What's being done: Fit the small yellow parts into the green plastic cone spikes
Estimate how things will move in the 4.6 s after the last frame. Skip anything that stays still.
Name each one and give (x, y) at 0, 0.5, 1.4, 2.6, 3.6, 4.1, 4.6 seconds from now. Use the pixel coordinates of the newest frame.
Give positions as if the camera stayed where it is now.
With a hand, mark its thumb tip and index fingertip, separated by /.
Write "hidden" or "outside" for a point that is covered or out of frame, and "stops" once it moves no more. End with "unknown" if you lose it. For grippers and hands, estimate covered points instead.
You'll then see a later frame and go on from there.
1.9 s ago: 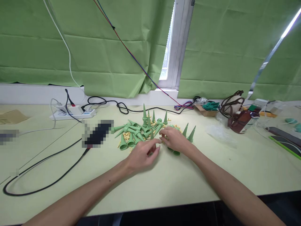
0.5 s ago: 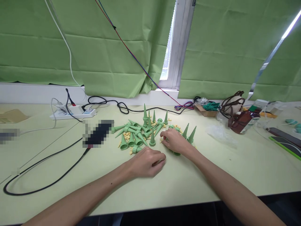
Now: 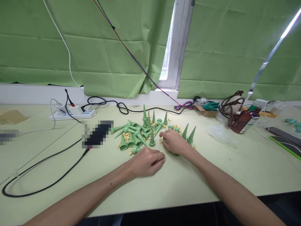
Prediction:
small yellow plastic part: (161, 142) (163, 134) (153, 136) (159, 130) (156, 135) (157, 133) (159, 131)
left hand: (162, 159)/(156, 167) (156, 144)/(156, 148) (148, 134)/(148, 143) (152, 137)/(149, 141) (152, 136)/(148, 141) (153, 138)/(153, 135) (151, 142)/(155, 136)
right hand: (164, 140)/(162, 140) (162, 135)/(159, 135) (155, 139)/(150, 137) (161, 131)/(160, 134) (158, 135)/(158, 139) (159, 134)/(159, 139) (160, 132)/(162, 138)

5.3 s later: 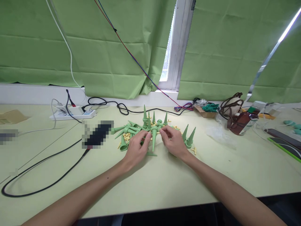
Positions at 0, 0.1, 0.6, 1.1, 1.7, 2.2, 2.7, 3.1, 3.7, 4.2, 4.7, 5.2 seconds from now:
green plastic cone spike: (154, 137) (154, 138) (156, 142) (155, 136) (156, 133) (154, 135) (154, 133) (155, 136) (155, 134) (156, 140) (158, 142) (154, 139)
left hand: (151, 134)/(150, 141) (151, 134)/(149, 144) (155, 138)/(149, 144) (154, 140)/(154, 140) (149, 134)/(151, 141) (150, 135)/(145, 147) (155, 140)/(157, 137) (155, 141)/(155, 137) (153, 139)/(152, 136) (152, 137)/(154, 149) (156, 141)/(152, 147) (152, 141)/(158, 136)

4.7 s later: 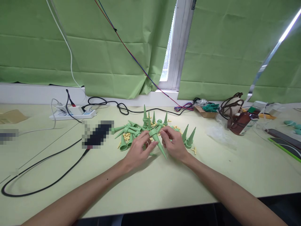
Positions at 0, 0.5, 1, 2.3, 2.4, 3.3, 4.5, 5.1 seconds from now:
green plastic cone spike: (158, 142) (154, 139) (153, 139) (153, 135) (154, 138) (155, 140) (153, 138) (155, 136)
left hand: (156, 141)/(152, 147) (152, 141)/(158, 136) (146, 140)/(153, 134) (155, 141)/(155, 142) (154, 141)/(157, 140) (151, 135)/(151, 148) (152, 141)/(157, 136) (150, 131)/(152, 146)

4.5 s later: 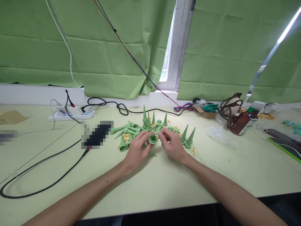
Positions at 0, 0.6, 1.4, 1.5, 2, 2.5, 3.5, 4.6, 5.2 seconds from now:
green plastic cone spike: (153, 139) (155, 136) (151, 133) (151, 133) (152, 136) (154, 139) (155, 133) (157, 142) (155, 142)
left hand: (152, 141)/(156, 137) (150, 132)/(151, 147) (156, 141)/(153, 143) (156, 141)/(154, 141) (154, 140)/(154, 142) (155, 141)/(158, 138) (152, 136)/(151, 143) (156, 142)/(148, 146) (153, 143)/(155, 142)
right hand: (159, 134)/(161, 140) (160, 133)/(160, 138) (158, 134)/(160, 139) (158, 134)/(160, 139) (157, 134)/(160, 140) (158, 133)/(162, 141) (161, 129)/(162, 138) (159, 133)/(163, 142) (158, 133)/(165, 146)

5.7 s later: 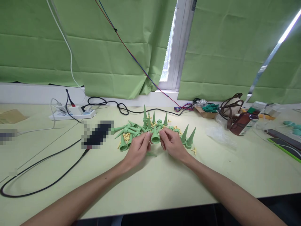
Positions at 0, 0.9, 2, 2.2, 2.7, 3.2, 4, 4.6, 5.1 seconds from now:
green plastic cone spike: (155, 136) (153, 134) (155, 140) (155, 140) (157, 137) (156, 142) (153, 137) (154, 139) (154, 135)
left hand: (151, 135)/(151, 147) (156, 142)/(157, 139) (154, 143)/(161, 138) (154, 143)/(161, 139) (153, 138)/(152, 132) (155, 138)/(150, 144) (156, 142)/(154, 138) (155, 142)/(153, 138) (151, 134)/(153, 141)
right hand: (160, 131)/(163, 141) (158, 133)/(163, 142) (158, 133)/(163, 146) (158, 133)/(164, 147) (161, 129)/(163, 141) (159, 132)/(161, 143) (159, 133)/(163, 146) (159, 132)/(163, 148) (159, 132)/(162, 144)

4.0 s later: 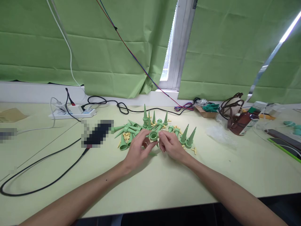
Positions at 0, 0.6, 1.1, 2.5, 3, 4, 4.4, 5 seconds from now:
green plastic cone spike: (153, 136) (154, 138) (154, 135) (153, 134) (156, 139) (159, 141) (159, 142) (155, 139)
left hand: (156, 141)/(154, 137) (155, 141)/(153, 137) (152, 133)/(153, 140) (155, 142)/(155, 142) (155, 142)/(156, 146) (158, 140)/(154, 146) (159, 143)/(154, 142) (157, 144)/(155, 141)

